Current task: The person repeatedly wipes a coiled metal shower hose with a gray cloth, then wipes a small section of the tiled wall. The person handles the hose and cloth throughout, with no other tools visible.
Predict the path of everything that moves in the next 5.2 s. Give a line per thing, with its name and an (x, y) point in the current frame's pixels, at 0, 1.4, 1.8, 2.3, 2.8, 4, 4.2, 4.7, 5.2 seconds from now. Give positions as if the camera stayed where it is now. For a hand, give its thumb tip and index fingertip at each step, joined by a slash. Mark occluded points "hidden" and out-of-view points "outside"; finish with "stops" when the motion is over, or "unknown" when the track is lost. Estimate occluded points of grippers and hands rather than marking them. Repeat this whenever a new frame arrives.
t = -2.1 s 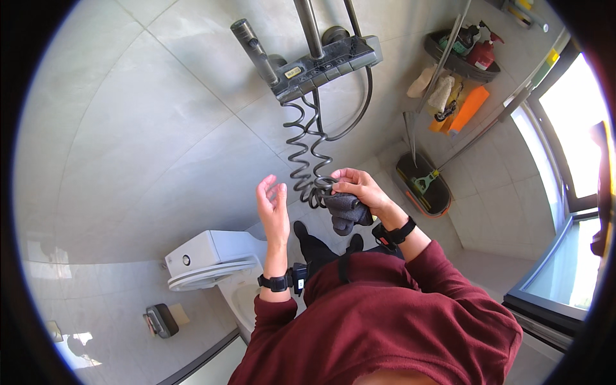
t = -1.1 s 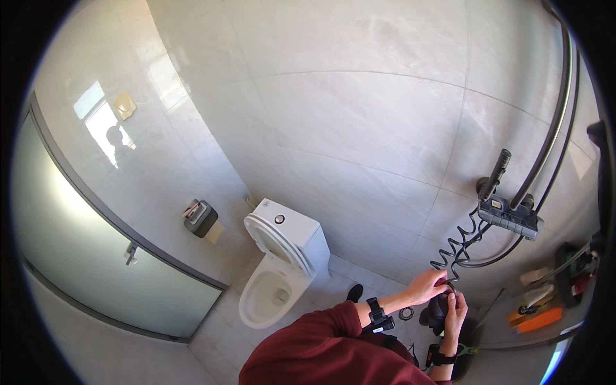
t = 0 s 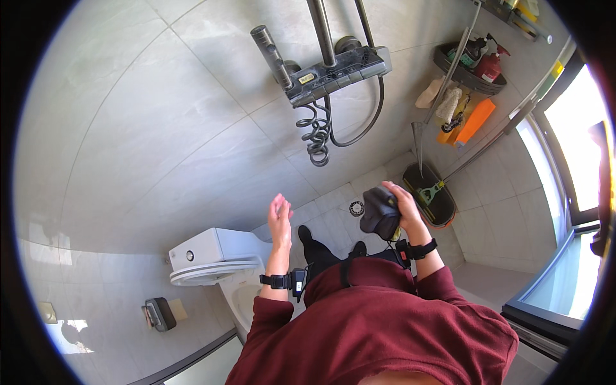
dark gray cloth: (380, 213) (379, 226) (359, 232) (370, 237) (355, 243) (346, 222) (345, 223) (354, 222) (370, 212)
coiled metal shower hose: (317, 137) (323, 178) (312, 181) (330, 162) (319, 164) (321, 160) (320, 158) (324, 158) (319, 135)
left hand: (285, 200)/(280, 194) (327, 212)/(338, 197) (293, 214)/(301, 199) (349, 206)/(338, 185) (331, 204)/(328, 189) (300, 191)/(282, 181) (310, 179)/(320, 174) (329, 192)/(331, 177) (326, 224)/(320, 216)
right hand: (391, 182)/(382, 182) (363, 182)/(355, 180) (355, 182)/(352, 198) (362, 182)/(358, 196) (347, 184)/(346, 201) (344, 174)/(336, 172) (339, 179)/(337, 172) (346, 179)/(344, 164) (383, 178)/(379, 175)

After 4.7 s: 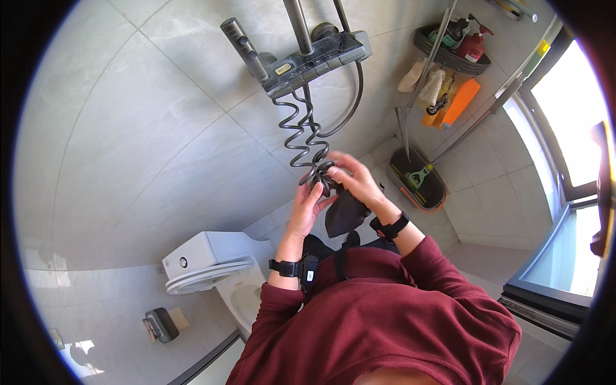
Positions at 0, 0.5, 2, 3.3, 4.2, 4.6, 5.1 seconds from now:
dark gray cloth: (345, 213) (360, 201) (325, 194) (265, 313) outside (158, 358) (116, 377)
coiled metal shower hose: (308, 150) (303, 128) (303, 128) (303, 128) (303, 128) (303, 128) hidden
left hand: (317, 184)/(317, 169) (317, 217)/(310, 209) (294, 199)/(304, 192) (283, 330)/(284, 318) outside outside outside
right hand: (332, 170)/(329, 155) (371, 165)/(366, 163) (351, 175)/(339, 170) (284, 318)/(269, 316) (256, 379)/outside (156, 357)/(151, 352) (123, 379)/(114, 379)

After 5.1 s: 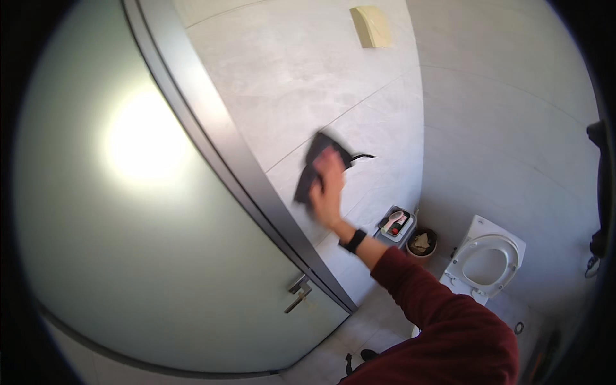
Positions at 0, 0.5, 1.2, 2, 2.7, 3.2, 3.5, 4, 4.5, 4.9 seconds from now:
dark gray cloth: (321, 167) (375, 152) (334, 196) (339, 189) (338, 194) (333, 267) (347, 294) (350, 309) (356, 309) (358, 313)
left hand: (326, 373)/(319, 370) (314, 368)/(309, 366) (313, 374)/(311, 373) outside/(310, 383) (314, 274)/(321, 263) (337, 275)/(329, 266) (332, 294)/(332, 285) (340, 308)/(340, 300) (346, 308)/(346, 300) (349, 313)/(349, 307)
right hand: (318, 183)/(315, 161) (375, 155)/(381, 136) (339, 209)/(337, 188) (339, 202)/(338, 169) (336, 210)/(332, 180) (340, 277)/(327, 254) (342, 214)/(342, 212) (335, 168)/(341, 172) (337, 166)/(342, 169) (341, 161)/(347, 164)

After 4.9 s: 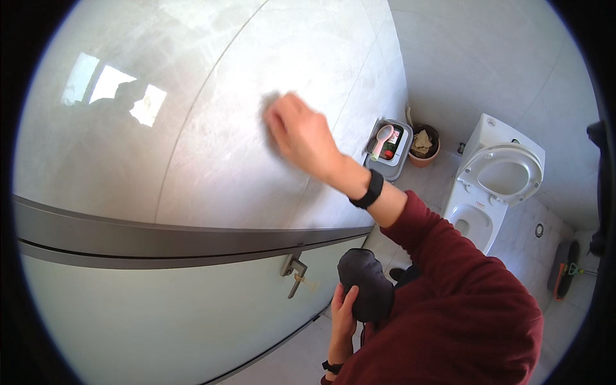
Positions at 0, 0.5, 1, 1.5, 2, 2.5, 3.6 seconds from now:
dark gray cloth: (366, 283) (367, 288) (368, 288) (366, 285) (365, 285) (361, 286) (348, 271)
left hand: (355, 287)/(354, 275) (355, 291)/(354, 279) (357, 290)/(355, 278) (354, 289)/(354, 277) (353, 287)/(353, 276) (348, 288)/(348, 277) (341, 281)/(339, 271)
right hand: (267, 113)/(279, 113) (269, 122)/(277, 123) (267, 123)/(276, 124) (265, 110)/(276, 112) (260, 117)/(268, 116) (269, 111)/(276, 110) (336, 217)/(340, 223)

